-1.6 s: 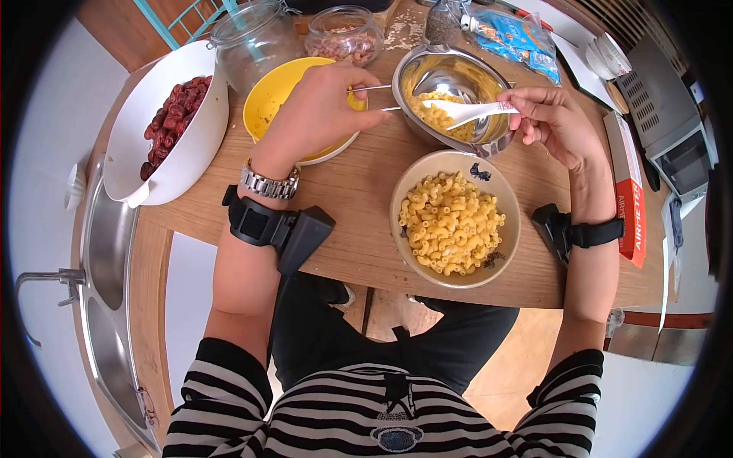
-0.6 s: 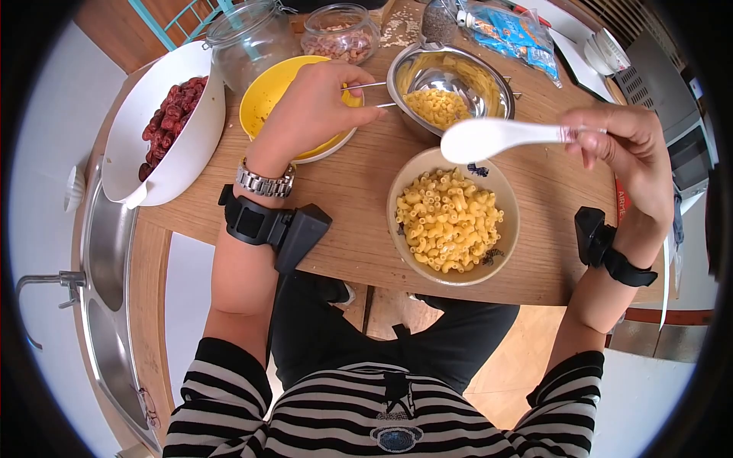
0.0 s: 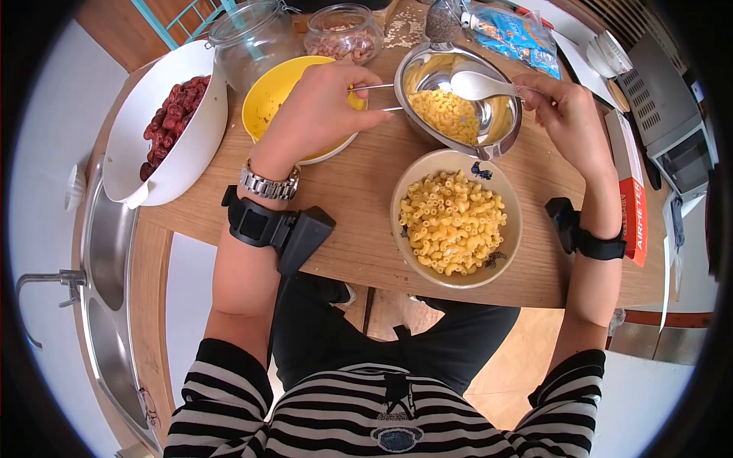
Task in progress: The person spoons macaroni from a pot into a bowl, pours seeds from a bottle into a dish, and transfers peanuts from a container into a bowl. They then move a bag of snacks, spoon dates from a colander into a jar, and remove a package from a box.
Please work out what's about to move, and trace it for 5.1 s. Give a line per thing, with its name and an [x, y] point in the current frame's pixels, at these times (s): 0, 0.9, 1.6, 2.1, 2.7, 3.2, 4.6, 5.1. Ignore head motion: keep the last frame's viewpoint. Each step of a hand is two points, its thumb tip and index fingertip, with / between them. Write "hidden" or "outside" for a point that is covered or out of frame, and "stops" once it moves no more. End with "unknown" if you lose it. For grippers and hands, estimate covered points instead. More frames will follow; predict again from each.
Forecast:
white soup spoon: [489, 86] [473, 93] [511, 113] [493, 85] [467, 120] [468, 98] [464, 109] [496, 95]
right hand: [532, 92]/[520, 80] [540, 87]/[522, 82] [585, 122]/[568, 105] [539, 96]/[527, 83] [516, 105]/[504, 107] [531, 88]/[513, 86] [510, 105]/[499, 95] [544, 92]/[534, 84]

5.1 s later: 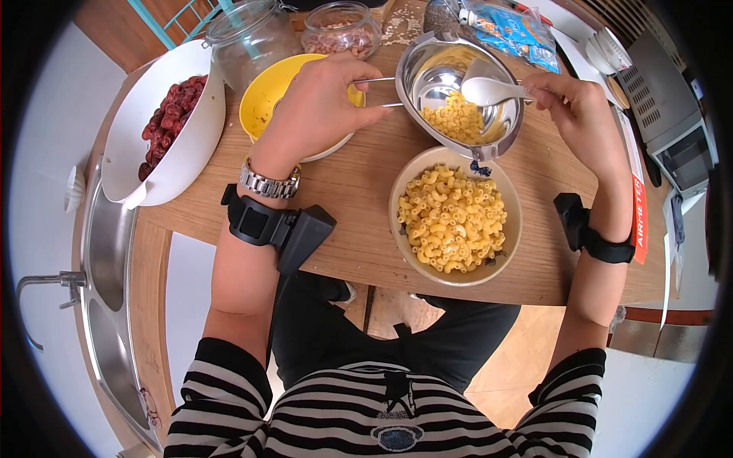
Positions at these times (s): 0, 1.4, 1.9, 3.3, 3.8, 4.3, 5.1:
steel pot with wire handle: [459, 95] [453, 90] [456, 87] [464, 69] [463, 70] [468, 65] [468, 71]
white soup spoon: [495, 92] [517, 168] [520, 89] [491, 106] [520, 167] [515, 77] [476, 101]
left hand: [381, 111]/[374, 76] [377, 112]/[368, 82] [379, 112]/[363, 92] [378, 101]/[372, 62] [379, 100]/[370, 64] [377, 98]/[372, 58] [381, 100]/[376, 60]
right hand: [543, 88]/[533, 80] [586, 185]/[571, 172] [586, 124]/[573, 107] [558, 129]/[540, 121] [593, 195]/[579, 177] [564, 117]/[554, 98] [541, 127]/[522, 118]

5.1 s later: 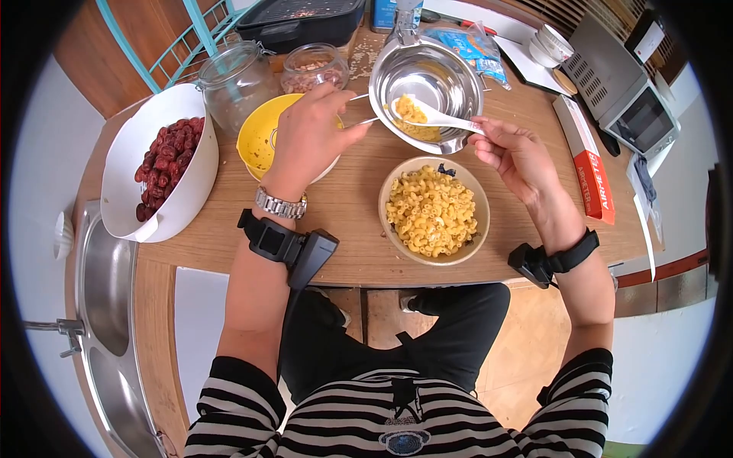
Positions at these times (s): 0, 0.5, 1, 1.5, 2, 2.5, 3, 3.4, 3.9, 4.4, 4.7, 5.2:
white soup spoon: [435, 117] [485, 159] [485, 134] [460, 102] [429, 124] [468, 134] [476, 179] [477, 99] [439, 124] [441, 121] [475, 137] [492, 118]
right hand: [490, 127]/[474, 123] [546, 165]/[531, 158] [555, 165]/[544, 153] [499, 122]/[491, 110] [482, 129]/[466, 125] [531, 142]/[514, 138] [544, 197]/[531, 184] [527, 127]/[519, 110] [485, 131]/[476, 126] [496, 132]/[480, 128] [542, 152]/[524, 143] [556, 162]/[546, 147]

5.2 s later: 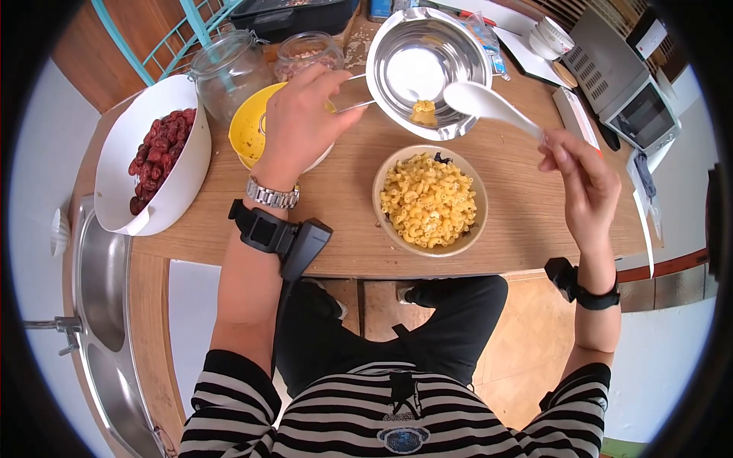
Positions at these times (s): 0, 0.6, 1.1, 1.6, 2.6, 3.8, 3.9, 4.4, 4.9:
steel pot with wire handle: [428, 73] [447, 71] [451, 78] [444, 81] [422, 99] [395, 102] [394, 103] [401, 109] [401, 109]
white soup spoon: [490, 105] [466, 88] [467, 129] [495, 116] [436, 123] [426, 116] [421, 113] [372, 106] [382, 101]
left hand: [354, 108]/[347, 77] [354, 103]/[351, 70] [362, 108]/[357, 75] [363, 112]/[357, 79] [365, 122]/[345, 107] [369, 111]/[352, 91] [374, 108]/[360, 94] [381, 119]/[375, 106] [376, 106]/[373, 102]
right hand: [557, 152]/[546, 137] [534, 131]/[515, 109] [535, 186]/[522, 167] [554, 170]/[546, 155] [481, 104]/[471, 108] [456, 116]/[454, 114] [441, 111]/[445, 107] [381, 106]/[391, 97] [403, 94]/[401, 84]

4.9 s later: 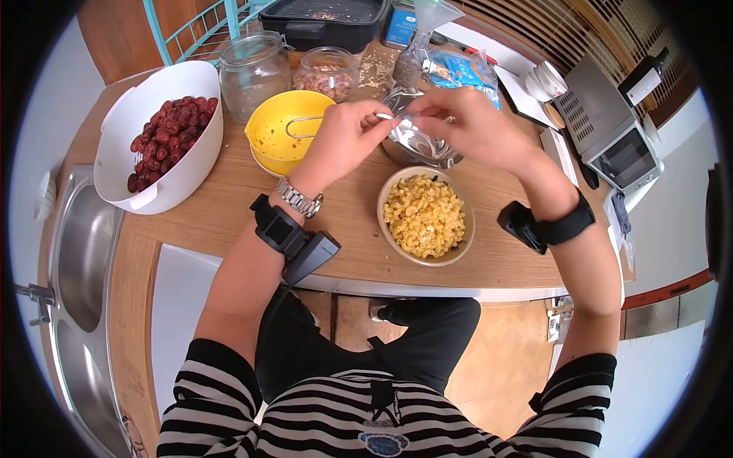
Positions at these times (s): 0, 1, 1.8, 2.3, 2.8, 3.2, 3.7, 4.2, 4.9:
white soup spoon: [397, 123] [392, 124] [390, 122] [391, 122] [394, 126] [391, 126] [393, 119] [400, 119] [416, 127]
beige ceramic bowl: [426, 215] [428, 220] [460, 114] [444, 114] [437, 112] [435, 100] [463, 83] [502, 151] [458, 224]
left hand: [392, 126]/[389, 123] [390, 118]/[388, 111] [391, 111]/[388, 104] [388, 105]/[385, 101] [390, 107]/[387, 102] [392, 108]/[389, 103] [378, 95]/[376, 88] [380, 94]/[371, 95] [399, 120]/[387, 118]
right hand: [420, 120]/[418, 111] [468, 233]/[452, 221] [496, 125]/[484, 132] [479, 117]/[470, 121] [470, 106]/[467, 109] [476, 99]/[474, 85] [510, 96]/[503, 59] [534, 166]/[525, 164] [489, 225]/[479, 222]

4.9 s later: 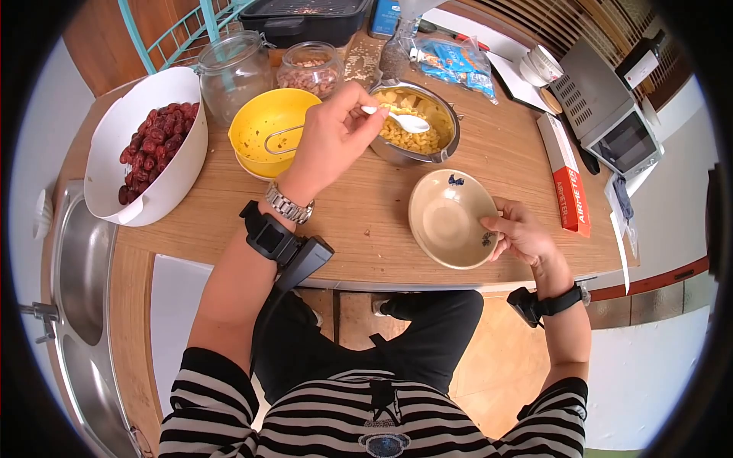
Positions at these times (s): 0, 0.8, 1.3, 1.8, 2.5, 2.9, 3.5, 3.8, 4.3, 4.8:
steel pot with wire handle: [415, 124] [415, 124] [415, 124] [413, 122] [412, 125] [423, 126] [441, 128] [445, 124] [472, 117] [489, 102]
white soup spoon: [401, 119] [410, 129] [414, 127] [412, 134] [487, 219] [475, 235] [485, 266] stops
left hand: [383, 113]/[370, 111] [387, 159]/[390, 136] [340, 98]/[322, 100] [374, 143]/[343, 119] [370, 142]/[343, 111] [372, 137]/[357, 119] [371, 122]/[384, 126] [383, 123]/[399, 128] [382, 119]/[388, 130] [390, 130]/[391, 143]
right hand: [486, 218]/[476, 215] [413, 152]/[394, 169] [442, 152]/[425, 164] [393, 137]/[404, 130] [509, 234]/[503, 232] [489, 258]/[483, 256] [463, 206]/[447, 207] [408, 152]/[388, 163] [522, 154]/[509, 154] [533, 141]/[524, 150]

